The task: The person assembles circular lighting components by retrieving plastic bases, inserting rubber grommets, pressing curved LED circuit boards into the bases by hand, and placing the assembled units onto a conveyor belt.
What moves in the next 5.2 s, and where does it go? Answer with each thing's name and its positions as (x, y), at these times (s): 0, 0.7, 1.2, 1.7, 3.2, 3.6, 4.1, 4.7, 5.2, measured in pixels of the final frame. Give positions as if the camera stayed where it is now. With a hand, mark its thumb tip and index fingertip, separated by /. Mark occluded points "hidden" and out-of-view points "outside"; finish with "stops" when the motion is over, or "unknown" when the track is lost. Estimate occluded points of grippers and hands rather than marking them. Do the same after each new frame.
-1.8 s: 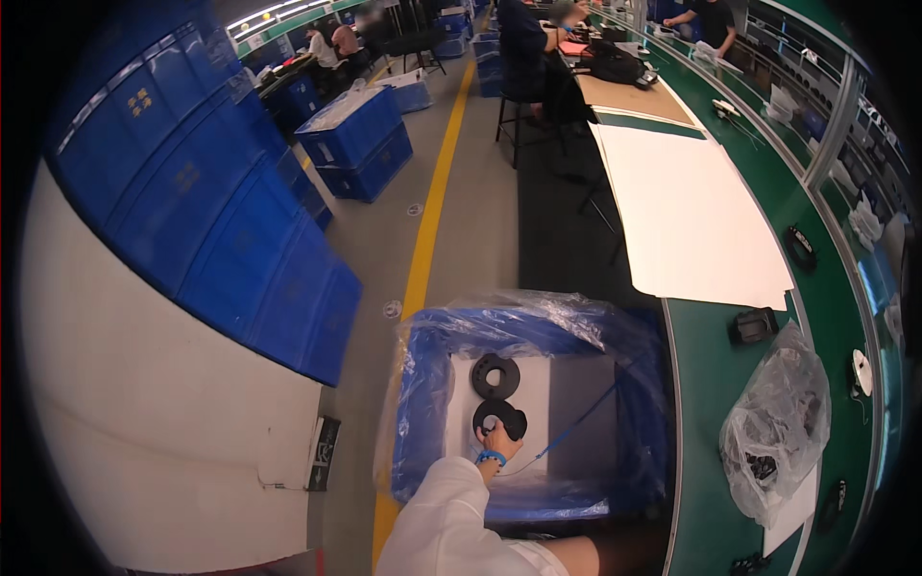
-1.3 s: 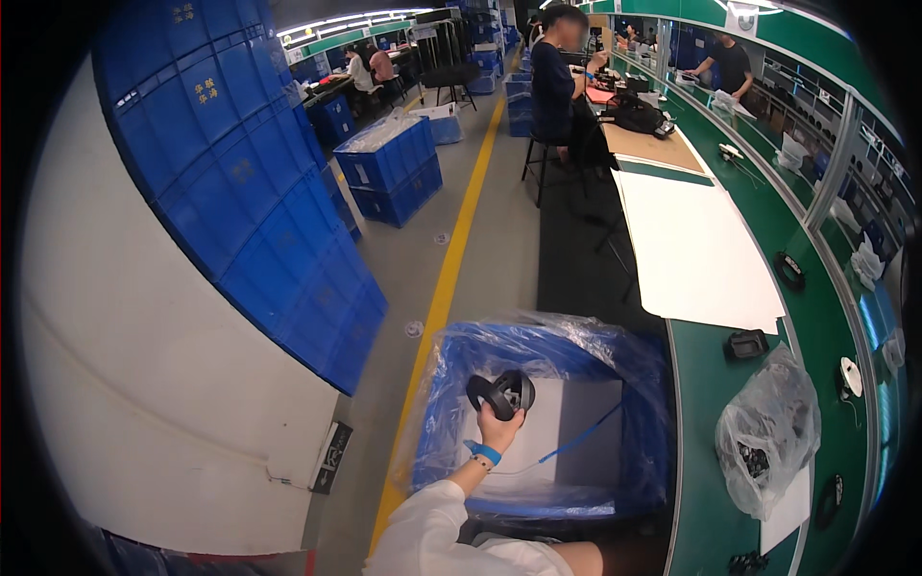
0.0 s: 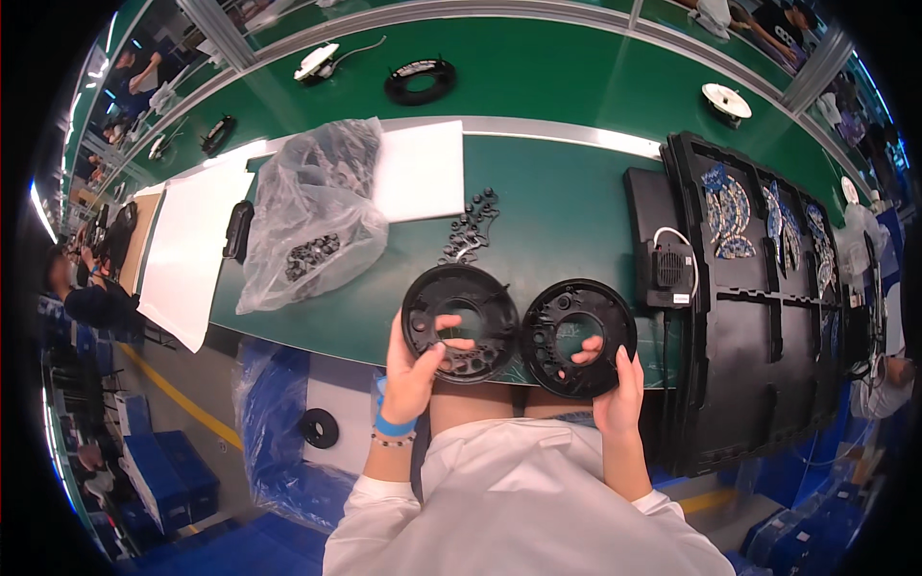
black ring-shaped plastic base: (460, 323) (439, 314) (456, 341) (474, 319) (471, 317) (471, 317) (471, 317) (480, 318) (459, 322)
black ring-shaped plastic base: (579, 338) (583, 327) (563, 334) (575, 325) (581, 313) stops
black rubber grommet strip: hidden hidden hidden hidden (461, 252) (493, 302) (478, 277) (486, 278) (470, 287)
left hand: (438, 346)/(422, 300) (397, 311)/(385, 272) (473, 308)/(493, 305) (476, 324)/(491, 305) (458, 255)/(450, 247) (490, 309)/(492, 295) (429, 326)/(411, 294) (447, 339)/(431, 295) (417, 342)/(419, 303)
right hand: (623, 348)/(605, 330) (600, 371)/(632, 333) (555, 392)/(572, 371) (538, 378)/(562, 353) (547, 352)/(560, 331) (543, 367)/(563, 338) (488, 290)/(489, 288) (495, 293)/(495, 291) (626, 340)/(636, 320)

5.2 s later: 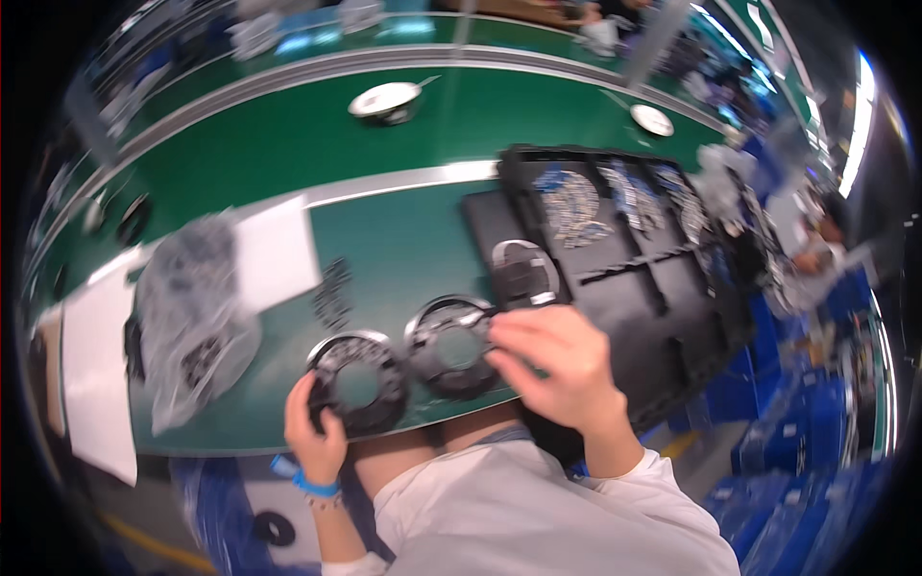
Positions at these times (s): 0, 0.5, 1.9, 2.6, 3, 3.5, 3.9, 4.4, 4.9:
black ring-shaped plastic base: (356, 383) (364, 377) hidden (354, 382) (352, 382) (353, 376) (329, 415) (282, 190) (380, 143)
curved LED circuit board: hidden (596, 236) (361, 338) (349, 343) (345, 343) (356, 338) (348, 377) (298, 161) (380, 130)
right hand: (506, 354)/(507, 333) (615, 242)/(604, 222) (382, 329)/(387, 325) (374, 342)/(371, 336) (372, 342)/(373, 335) (457, 402)/(462, 410) (425, 473)/(438, 471) (423, 433)/(436, 436) (425, 447)/(438, 448)

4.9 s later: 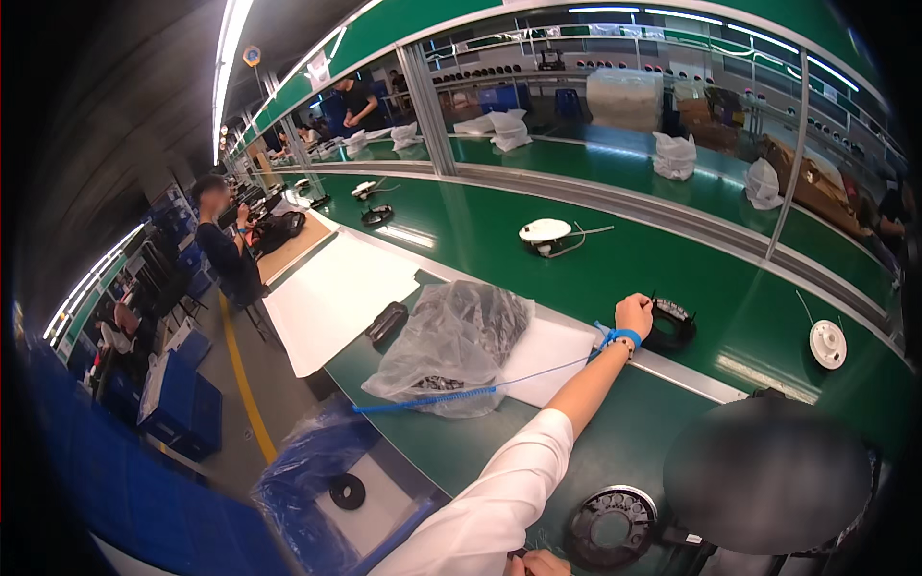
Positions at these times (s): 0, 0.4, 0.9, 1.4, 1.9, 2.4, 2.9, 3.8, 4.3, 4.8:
black ring-shaped plastic base: (666, 324) (615, 318) stops
black ring-shaped plastic base: (611, 528) (611, 528) (611, 528) (593, 504) (609, 524) (582, 534) stops
curved LED circuit board: (671, 310) (621, 300) stops
black rubber grommet strip: hidden hidden (559, 429) (553, 435) (546, 441) (582, 497) (599, 514) (597, 507) (610, 518) (604, 512)
left hand: (647, 303)/(647, 305) (616, 348)/(617, 328) (556, 442)/(568, 416) (507, 422)/(524, 400) (547, 451)/(549, 443) (574, 502)/(580, 489) (593, 513)/(600, 507) (587, 491)/(595, 467) (597, 509)/(617, 505) (584, 518)/(593, 508)
right hand: (515, 557)/(522, 564) (508, 555)/(516, 561) (520, 568)/outside (540, 529)/(555, 523) (562, 551)/(575, 550) (535, 563)/(545, 559) stops

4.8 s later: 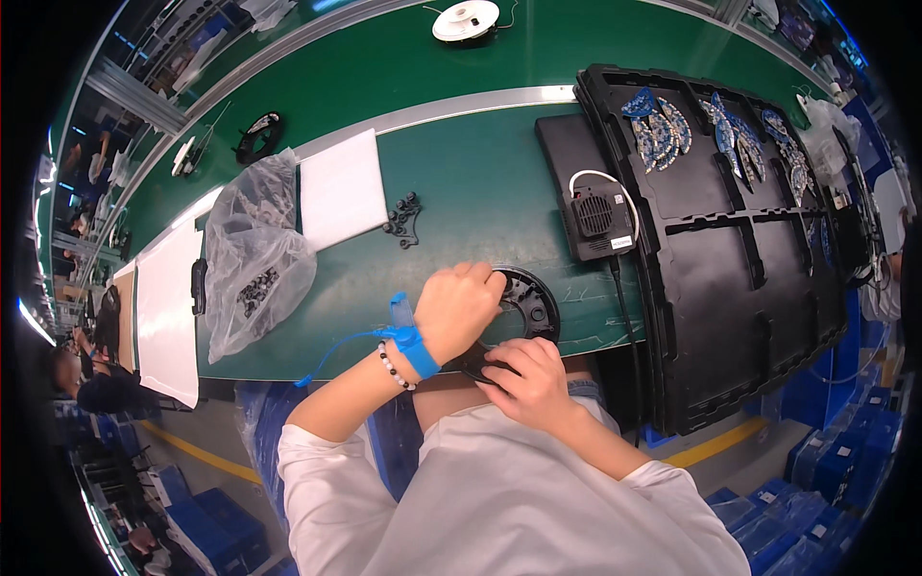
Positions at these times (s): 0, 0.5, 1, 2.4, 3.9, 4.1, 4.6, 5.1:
curved LED circuit board: hidden hidden hidden (822, 262) (484, 258) (488, 267) stops
left hand: (494, 308)/(491, 292) (490, 308)/(486, 300) (481, 303)/(482, 295) (407, 242)/(407, 249) (452, 262)/(448, 264) (460, 276)/(452, 276) (462, 286)/(446, 284) (462, 272)/(454, 253)
right hand: (487, 386)/(492, 372) (487, 385)/(492, 374) (580, 440)/(596, 418) (820, 256)/(827, 259) (500, 247)/(498, 233) (500, 256)/(502, 244) (504, 260)/(502, 249) (565, 284)/(563, 277)

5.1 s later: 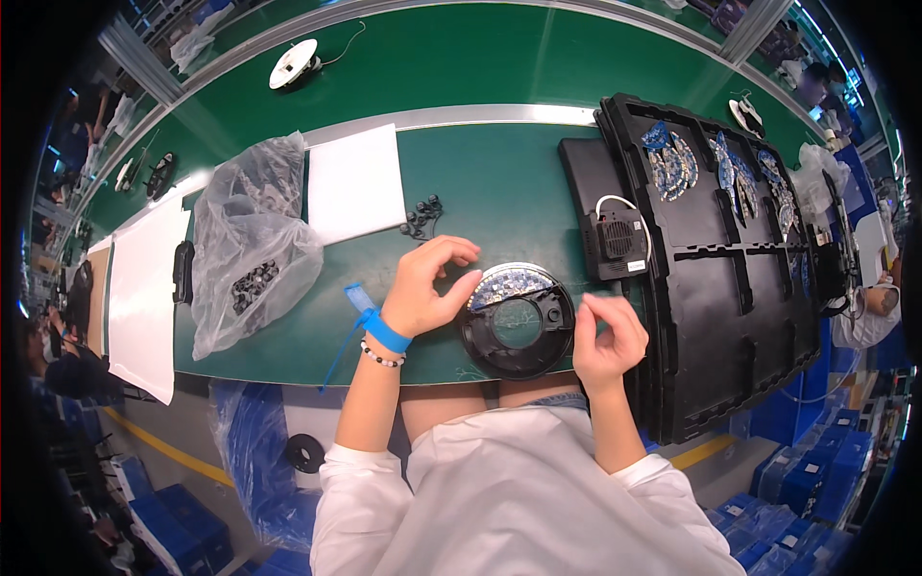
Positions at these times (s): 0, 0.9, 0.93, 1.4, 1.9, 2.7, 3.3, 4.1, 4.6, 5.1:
black ring-shaped plastic base: (516, 321) (412, 160) (403, 140) (476, 75) (295, 104) stops
black ring-shaped plastic base: (304, 452) (304, 452) (304, 452) (304, 452) (304, 452) (304, 452) (315, 452) (240, 467) (463, 351) (400, 321)
black ring-shaped plastic base: hidden hidden hidden hidden hidden hidden hidden (258, 485) (508, 344) (545, 320)
curved LED circuit board: (510, 285) (387, 129) (378, 114) (456, 61) (279, 101) stops
left hand: (479, 282)/(471, 263) (367, 164)/(367, 160) (366, 146)/(365, 142) (456, 75)/(453, 75) (421, 82)/(403, 65) (352, 460)/(341, 460) (347, 447)/(326, 453) (267, 458)/(254, 469) (507, 423)/(490, 364) (399, 360)/(344, 325)
right hand: (584, 301)/(585, 295) (570, 302)/(566, 298) (568, 302)/(564, 299) (563, 306)/(565, 301) (562, 304)/(560, 305) (426, 363)/(396, 339) (436, 385)/(399, 365) (374, 419)/(342, 383) (485, 407)/(526, 314) (572, 326)/(572, 299)

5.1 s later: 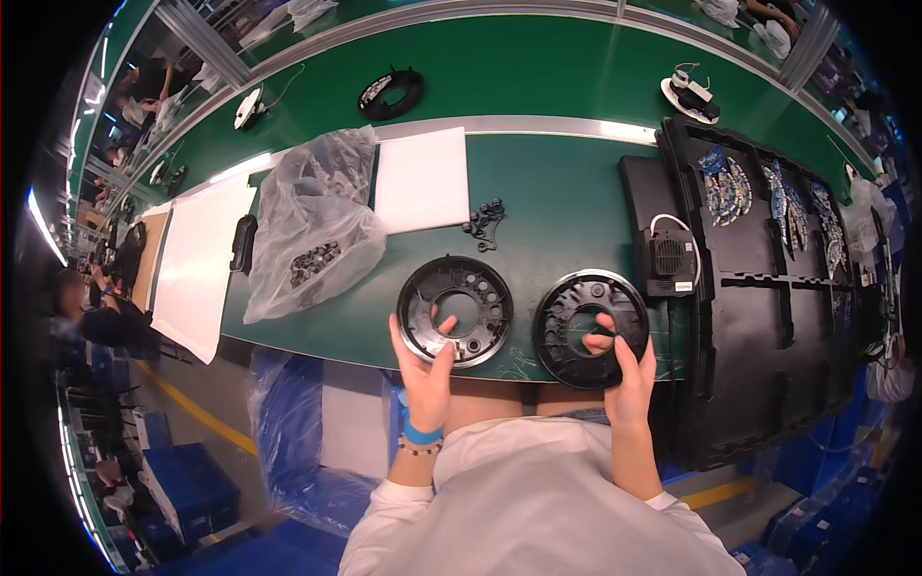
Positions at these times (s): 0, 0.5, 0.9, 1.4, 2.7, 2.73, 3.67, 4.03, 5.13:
black rubber grommet strip: hidden hidden hidden hidden (510, 330) (509, 333) (443, 271) (453, 269) (463, 260)
black rubber grommet strip: hidden hidden hidden hidden (551, 350) (551, 353) (529, 417) (531, 416) (537, 413)
left hand: (448, 349)/(399, 310) (437, 392)/(440, 336) (452, 376)/(461, 349) (502, 347)/(491, 328) (541, 359)/(541, 328) (533, 357)/(534, 326) (432, 274)/(427, 265) (450, 268)/(447, 256) (454, 271)/(457, 260)
right hand: (617, 338)/(620, 312) (607, 394)/(647, 354) (577, 395)/(580, 388) (542, 378)/(547, 363) (540, 374)/(549, 316) (542, 371)/(551, 316) (532, 400)/(523, 381) unknown

